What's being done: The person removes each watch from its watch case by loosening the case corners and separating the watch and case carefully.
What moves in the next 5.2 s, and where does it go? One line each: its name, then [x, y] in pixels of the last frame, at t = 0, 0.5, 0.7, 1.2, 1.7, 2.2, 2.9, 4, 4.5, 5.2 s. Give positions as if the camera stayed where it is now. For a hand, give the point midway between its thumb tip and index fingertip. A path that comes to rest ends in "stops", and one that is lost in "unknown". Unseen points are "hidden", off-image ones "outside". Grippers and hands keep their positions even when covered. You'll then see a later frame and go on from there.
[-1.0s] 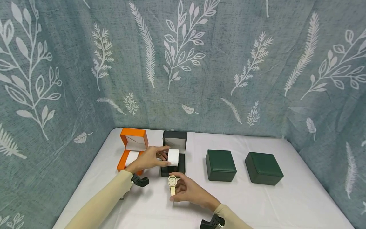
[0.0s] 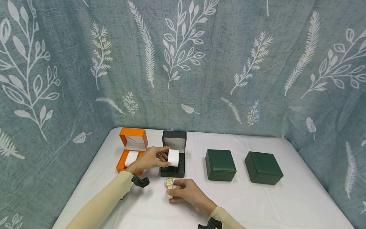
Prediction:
right hand: [174, 184] [174, 184] [174, 183] [175, 182] [178, 177] [184, 171] [183, 163] [183, 157] [183, 158] [184, 160]

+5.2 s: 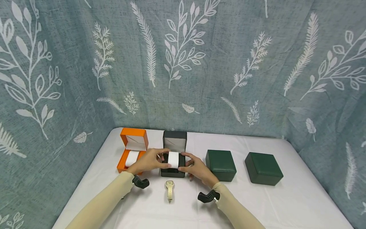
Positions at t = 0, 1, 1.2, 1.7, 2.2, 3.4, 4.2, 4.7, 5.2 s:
left hand: [176, 156] [178, 158] [178, 158] [177, 158] [177, 158] [188, 158] [205, 161] [211, 161] [214, 161]
right hand: [184, 159] [185, 158] [185, 158] [185, 158] [185, 159] [198, 158] [224, 158] [232, 159] [234, 161]

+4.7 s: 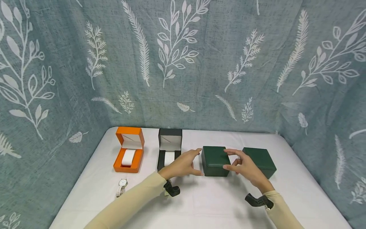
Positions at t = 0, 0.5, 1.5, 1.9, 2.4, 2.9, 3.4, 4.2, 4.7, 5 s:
right hand: [227, 156] [229, 158] [228, 157] [226, 156] [225, 156] [225, 154] [225, 150] [226, 144] [228, 141] [227, 141]

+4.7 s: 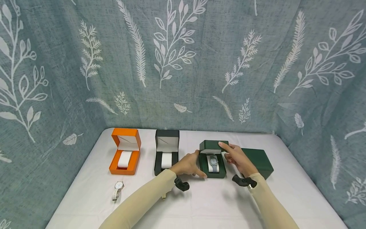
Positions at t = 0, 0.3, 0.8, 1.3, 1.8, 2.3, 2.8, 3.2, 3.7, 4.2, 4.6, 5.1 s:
right hand: [225, 142] [225, 142] [222, 139] [224, 138] [226, 146] [224, 157] [223, 160] stops

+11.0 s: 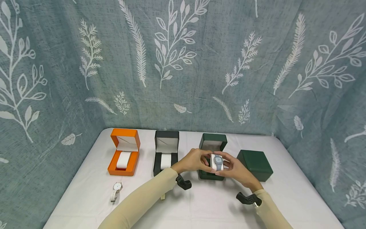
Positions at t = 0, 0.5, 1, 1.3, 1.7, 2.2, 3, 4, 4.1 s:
blue wristwatch: [218, 162] [218, 161] [219, 161] [219, 161] [220, 161] [221, 161] [222, 162] [228, 166] [228, 168]
right hand: [219, 160] [218, 160] [219, 160] [219, 160] [220, 159] [220, 160] [222, 160] [228, 165] [229, 167]

